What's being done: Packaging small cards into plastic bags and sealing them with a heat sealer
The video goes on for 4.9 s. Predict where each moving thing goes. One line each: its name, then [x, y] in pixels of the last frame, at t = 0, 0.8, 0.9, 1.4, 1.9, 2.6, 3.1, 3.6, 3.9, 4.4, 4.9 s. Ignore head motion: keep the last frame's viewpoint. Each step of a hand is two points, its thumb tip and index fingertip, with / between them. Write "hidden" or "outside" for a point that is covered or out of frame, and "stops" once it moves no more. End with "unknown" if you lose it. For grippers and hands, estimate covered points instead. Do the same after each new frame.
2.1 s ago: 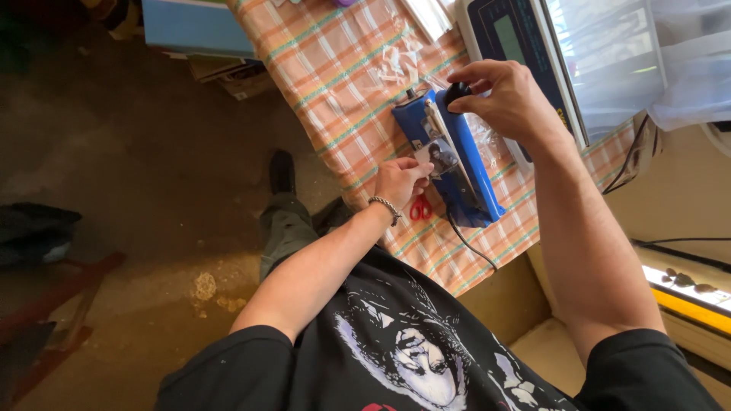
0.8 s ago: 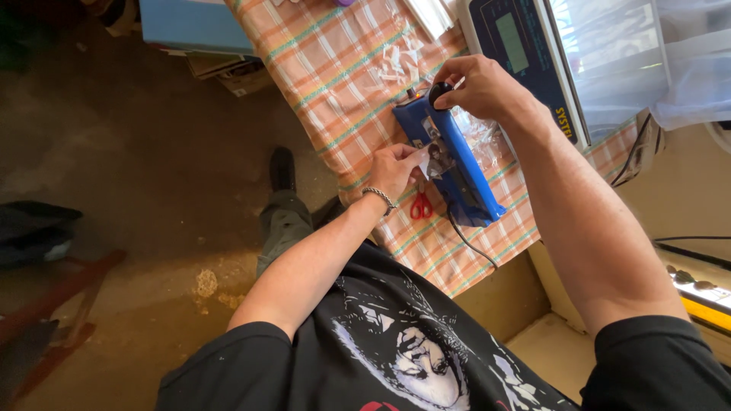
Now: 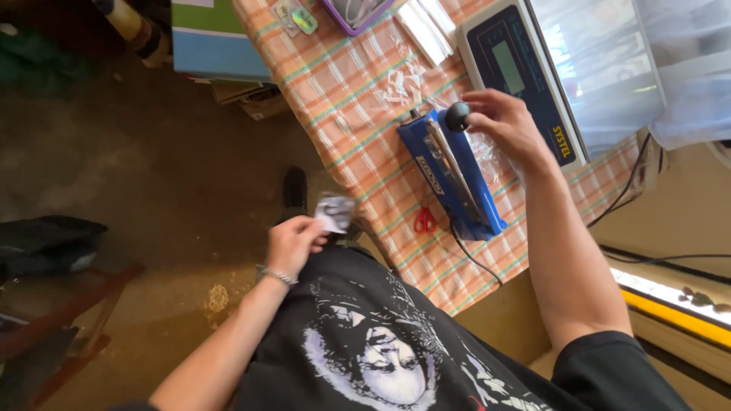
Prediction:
black-and-white card in clear bag: [333, 212] [330, 202] [331, 192] outside hidden hidden hidden hidden hidden hidden hidden
clear plastic offcut: [480, 128] [567, 177] [551, 209] [521, 211] [498, 118] [511, 122] hidden hidden hidden hidden hidden
left hand: [322, 225]/[322, 226] [321, 217]/[321, 220] [325, 208]/[321, 211] outside outside [414, 69]/[422, 51] [401, 96]/[418, 62] [428, 16]/[433, 15] outside [423, 42]/[431, 42] [442, 21]/[444, 30]
right hand: [463, 119]/[460, 95] [582, 167]/[582, 172] [566, 195]/[561, 201] [539, 203]/[543, 205] [509, 112]/[505, 114] [520, 115]/[517, 118] [530, 104]/[555, 88] [358, 109]/[372, 96] [356, 100]/[372, 92] [352, 119]/[367, 112] [388, 98]/[421, 85]

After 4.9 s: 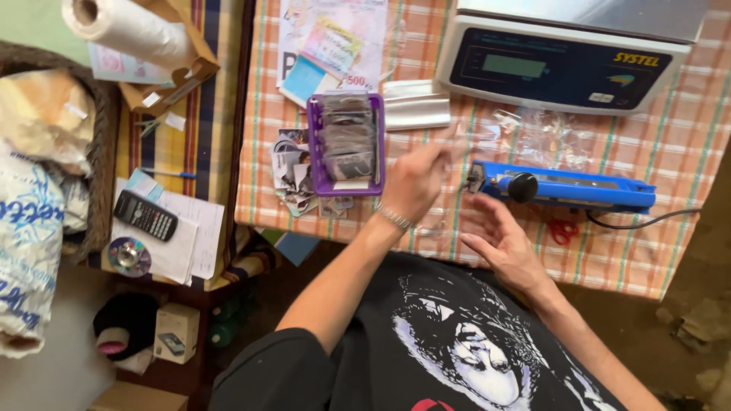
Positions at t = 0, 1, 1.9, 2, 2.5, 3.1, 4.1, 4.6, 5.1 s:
clear plastic strip: [434, 232] [412, 247] [484, 148] [504, 148] hidden hidden hidden hidden hidden
left hand: [448, 159]/[456, 163] [344, 159]/[339, 157] [345, 154]/[337, 157] [343, 152]/[339, 154] [428, 189]/[430, 183] [447, 145]/[461, 132] [333, 154]/[331, 160] [324, 176]/[326, 171] [329, 175]/[320, 152]
right hand: [463, 238]/[473, 195] [422, 239]/[424, 243] [498, 137]/[503, 139] [524, 133]/[523, 136] [492, 258]/[484, 255] [448, 235]/[447, 230] [388, 188]/[387, 165] [362, 161]/[363, 162] [373, 164]/[372, 152]

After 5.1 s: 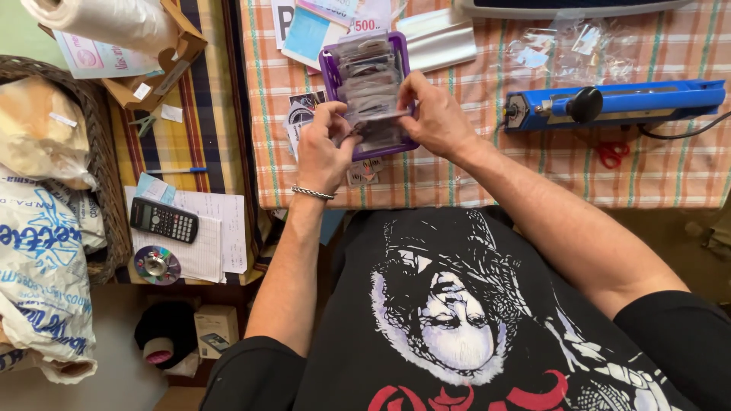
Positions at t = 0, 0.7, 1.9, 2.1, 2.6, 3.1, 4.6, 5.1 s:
card with dark-haired portrait: [377, 120] [377, 131] [313, 112] [324, 107] [372, 118] [378, 116] hidden hidden
white Queen logo card: hidden [387, 121] [436, 88] [453, 93] [464, 126] [456, 130] hidden hidden
left hand: [360, 137]/[347, 112] [372, 146]/[361, 141] [311, 118]/[273, 93] [310, 114]/[303, 118] [354, 110]/[356, 119] [364, 124]/[367, 130] [363, 106]/[360, 107] [374, 144]/[362, 151]
right hand: [405, 116]/[403, 102] [405, 115]/[421, 123] [438, 104]/[451, 88] [449, 103]/[474, 108] [480, 129]/[477, 128] [467, 131]/[485, 130] [388, 100]/[394, 105] [396, 101]/[396, 107]

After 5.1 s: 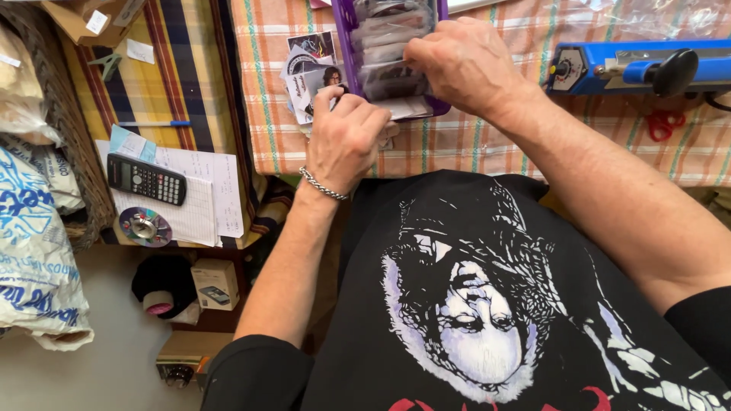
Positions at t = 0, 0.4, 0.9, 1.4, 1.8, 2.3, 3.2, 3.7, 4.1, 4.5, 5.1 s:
left hand: [398, 116]/[382, 123] [391, 79]/[387, 89] [376, 95]/[386, 93] [379, 70]/[386, 75] [376, 119]/[390, 100] [397, 83]/[384, 49] [389, 102]/[382, 91] [381, 96]/[381, 102] [373, 77]/[380, 92] [376, 83]/[380, 90] [388, 95]/[379, 97]
right hand: [427, 57]/[426, 64] [409, 73]/[417, 71] [417, 60]/[417, 68] [425, 55]/[414, 58] [409, 90]/[419, 60] [424, 67]/[427, 67] [419, 76]/[424, 88] [418, 70]/[418, 67] [402, 80]/[423, 77] [414, 74]/[424, 79] [414, 69]/[427, 75]

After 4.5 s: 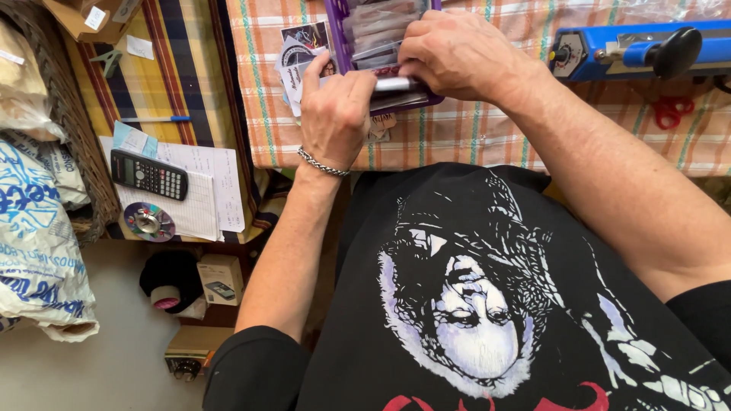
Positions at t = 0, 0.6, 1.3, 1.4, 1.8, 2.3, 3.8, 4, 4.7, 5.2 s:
left hand: [367, 73]/[371, 81] [380, 86]/[371, 88] [381, 95]/[370, 85] [372, 79]/[361, 98] [367, 89]/[363, 104] [372, 71]/[361, 47] [398, 97]/[382, 103] [427, 125]/[392, 101] [412, 110]/[397, 90] [378, 73]/[366, 54]
right hand: [406, 64]/[417, 69] [407, 59]/[421, 65] [409, 72]/[420, 83] [407, 73]/[418, 81] [409, 63]/[413, 73] [414, 60]/[403, 31] [411, 50]/[403, 49] [404, 55]/[410, 49] [401, 33]/[412, 43] [407, 31]/[414, 51]

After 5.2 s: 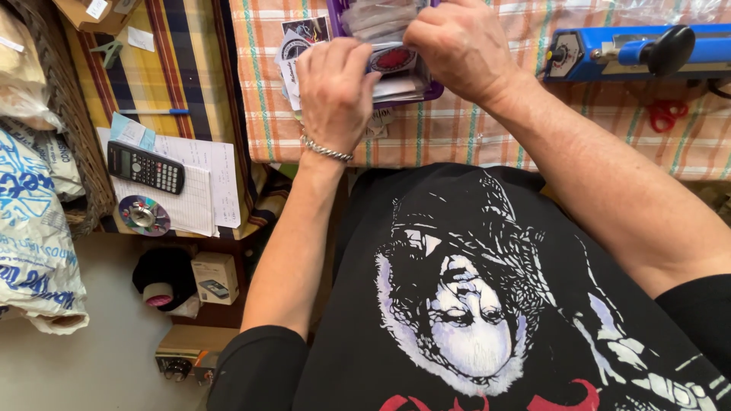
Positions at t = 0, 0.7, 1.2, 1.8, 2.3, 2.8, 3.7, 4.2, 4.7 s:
dark card in clear bag: hidden [387, 66] [391, 60] [390, 58] [388, 63] [383, 81] [387, 64] [386, 54] [380, 48]
left hand: [380, 67]/[369, 47] [378, 83]/[373, 92] [378, 68]/[370, 84] [391, 68]/[373, 36] [368, 71]/[370, 79] [363, 56]/[360, 57] [367, 51]/[357, 68] [375, 67]/[358, 43] [348, 49]/[356, 47]
right hand: [410, 25]/[417, 45] [422, 52]/[406, 38] [419, 55]/[418, 43] [417, 35]/[418, 44] [412, 34]/[414, 44] [402, 70]/[416, 80] [415, 35]/[421, 44] [412, 30]/[427, 44] [426, 34]/[426, 35]

